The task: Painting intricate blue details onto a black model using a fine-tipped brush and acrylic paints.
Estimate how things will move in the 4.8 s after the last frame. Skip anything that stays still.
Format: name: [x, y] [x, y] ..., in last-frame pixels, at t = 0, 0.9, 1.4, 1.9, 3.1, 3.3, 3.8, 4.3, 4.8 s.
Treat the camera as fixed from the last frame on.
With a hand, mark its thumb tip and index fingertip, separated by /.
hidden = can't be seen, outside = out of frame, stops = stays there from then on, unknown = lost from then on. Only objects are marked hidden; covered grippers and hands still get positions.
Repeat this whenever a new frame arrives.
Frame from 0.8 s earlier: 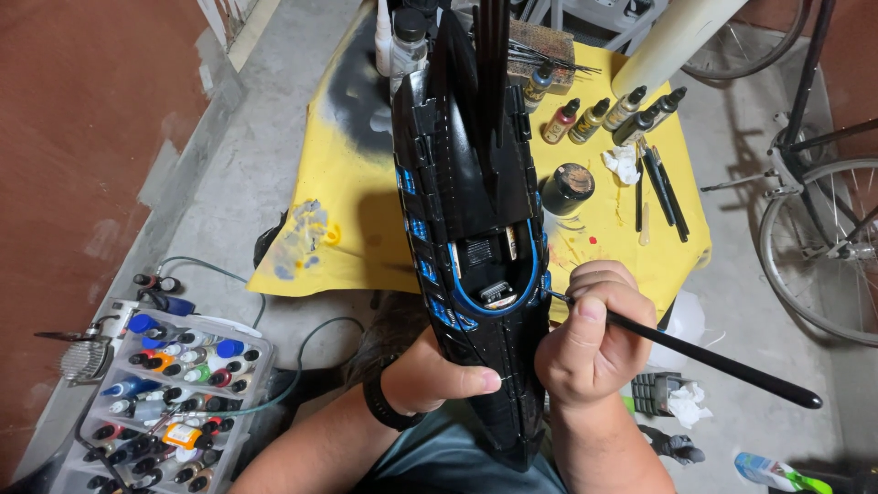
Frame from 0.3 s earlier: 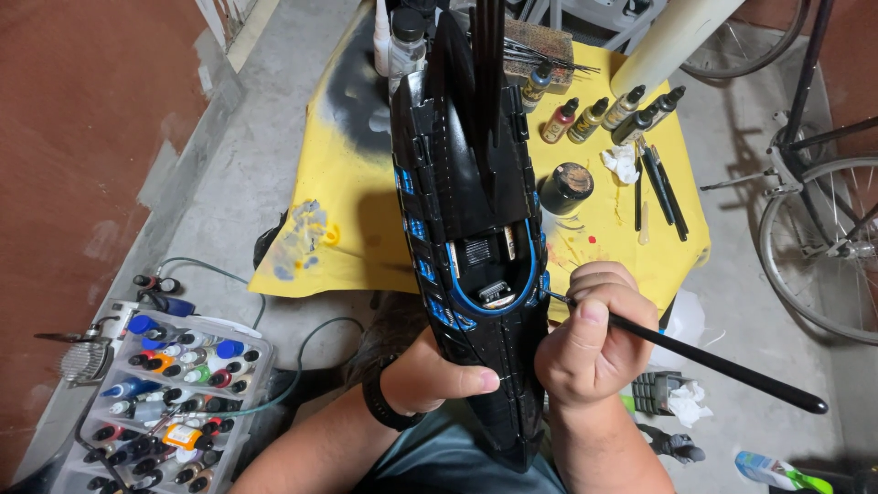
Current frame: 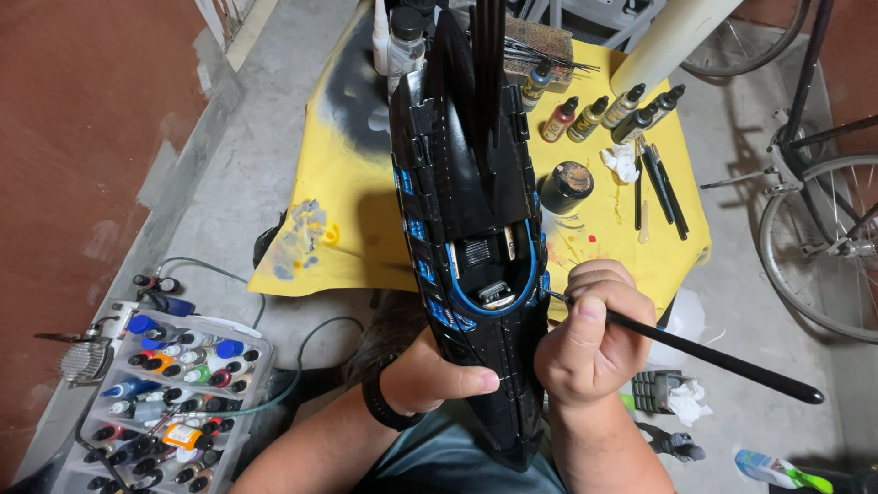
long black fine-tipped paintbrush: [685, 346] [684, 345] [685, 346] [684, 345] [700, 391] [690, 393] [681, 383] [675, 382] [675, 381]
right hand: [592, 300]/[586, 302] [592, 300]/[587, 303] [592, 302]/[586, 304] [592, 300]/[584, 302] [595, 333]/[590, 329] [591, 330]/[588, 328] [585, 327]/[585, 323] stops

